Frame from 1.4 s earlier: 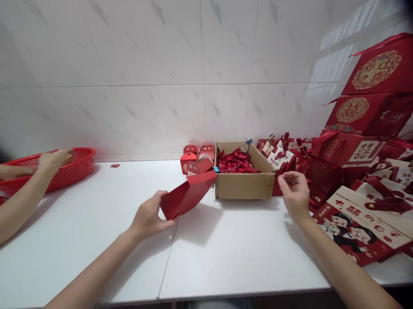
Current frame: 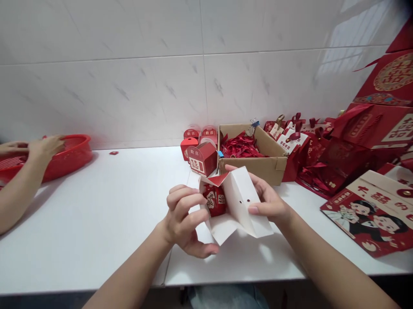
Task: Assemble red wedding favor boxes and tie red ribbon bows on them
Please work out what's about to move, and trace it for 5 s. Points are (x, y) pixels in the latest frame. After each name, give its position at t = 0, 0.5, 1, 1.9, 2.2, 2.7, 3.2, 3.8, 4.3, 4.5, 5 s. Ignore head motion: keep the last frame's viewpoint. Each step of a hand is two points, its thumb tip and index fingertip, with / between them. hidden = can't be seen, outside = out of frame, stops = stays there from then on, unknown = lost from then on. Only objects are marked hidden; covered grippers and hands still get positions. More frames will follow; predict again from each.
red gift box with oval window: (229, 206) (234, 208) (222, 194) (220, 203) (215, 203) (218, 205) (218, 208) (216, 208) (216, 212) (215, 213) (214, 210)
cardboard box of red ribbons: (250, 156) (250, 156) (250, 156) (250, 156) (245, 151) (247, 147) (247, 149) (244, 153) (243, 154) (243, 154) (247, 158)
left hand: (217, 252)/(203, 222) (216, 212)/(211, 176) (212, 191)/(209, 177) (206, 181)/(204, 174) (201, 178)/(205, 181) (203, 181)/(208, 186) (205, 182)/(211, 185) (204, 184)/(209, 191) (204, 186)/(210, 192) (204, 187)/(210, 192) (204, 183)/(212, 183)
right hand: (249, 210)/(228, 168) (253, 197)/(228, 166) (246, 174)/(233, 160) (249, 158)/(241, 149) (247, 176)/(244, 178) (248, 191)/(238, 183) (243, 163)/(246, 170) (240, 136)/(245, 132) (242, 140)/(246, 135) (241, 135)/(246, 132) (250, 123)/(247, 122)

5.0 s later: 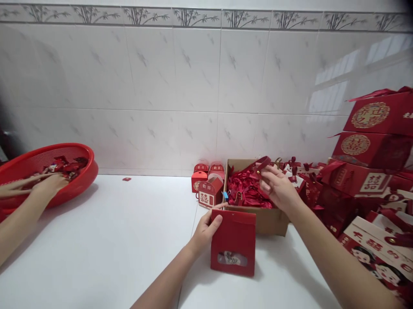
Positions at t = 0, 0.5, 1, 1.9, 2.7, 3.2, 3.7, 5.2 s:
red gift box with oval window: (233, 242) (239, 239) (238, 239) (239, 236) (265, 232) (265, 232) (247, 238) (241, 238)
dark red strap handle: (261, 165) (277, 186) (260, 228) (276, 238) (302, 256) (276, 271) (304, 199) (253, 246)
left hand: (224, 215)/(229, 216) (226, 217)/(230, 217) (231, 224)/(233, 222) (227, 221)/(232, 209) (268, 244)/(270, 247) (265, 277)/(272, 281) (229, 215)/(232, 202) (244, 255)/(252, 238)
right hand: (261, 168)/(257, 166) (269, 195)/(269, 189) (253, 225)/(250, 228) (259, 232)/(257, 234) (290, 254)/(282, 260) (271, 300)/(270, 292) (295, 211)/(291, 213) (250, 252)/(253, 255)

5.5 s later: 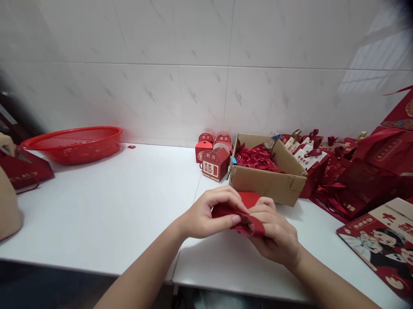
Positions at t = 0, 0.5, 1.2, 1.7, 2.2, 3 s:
dark red strap handle: (244, 221) (249, 215) (249, 210) (244, 206) (246, 208) (249, 208)
left hand: (241, 220)/(247, 217) (237, 212)/(253, 212) (240, 221)/(242, 211) (236, 207)/(242, 205) (238, 209)/(243, 207) (237, 213)/(248, 207)
right hand: (248, 226)/(248, 233) (248, 220)/(252, 222) (249, 216)/(256, 220) (244, 211)/(238, 202) (248, 211)/(245, 204) (248, 211)/(250, 214)

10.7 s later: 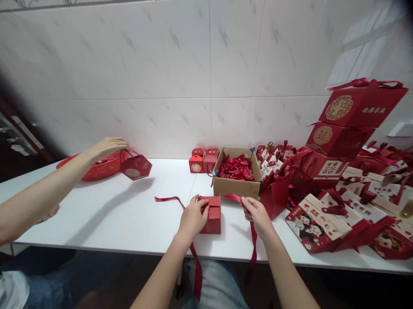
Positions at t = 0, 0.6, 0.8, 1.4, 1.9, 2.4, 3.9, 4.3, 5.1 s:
small red house-shaped favor box: (209, 215) (211, 221) (211, 220) (212, 221) (212, 221) (213, 221) (215, 223) stops
red satin ribbon: (252, 223) (248, 224) (247, 223) (246, 225) (246, 227) (247, 226) (237, 221) stops
left hand: (207, 205)/(209, 201) (209, 210)/(212, 205) (210, 210)/(211, 205) (211, 210)/(212, 205) (211, 211)/(212, 206) (211, 210)/(213, 205) (218, 205)/(220, 208) (220, 210)/(222, 214) (217, 207)/(221, 209)
right hand: (242, 198)/(244, 207) (244, 208)/(246, 218) (244, 208)/(245, 218) (244, 210)/(245, 221) (243, 216)/(244, 227) (248, 215)/(249, 227) (234, 217)/(238, 228) (233, 211)/(240, 224) (234, 208)/(239, 222)

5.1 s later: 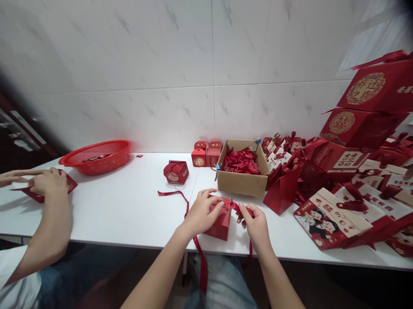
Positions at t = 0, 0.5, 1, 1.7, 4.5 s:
red satin ribbon: (242, 215) (242, 214) (238, 213) (216, 195) (231, 215)
left hand: (222, 202)/(225, 204) (226, 199)/(227, 202) (225, 200)/(227, 203) (189, 178)/(192, 180) (240, 177)/(241, 161)
right hand: (239, 203)/(245, 217) (234, 205)/(239, 218) (230, 206)/(234, 219) (223, 225)/(238, 198) (226, 223)/(236, 200)

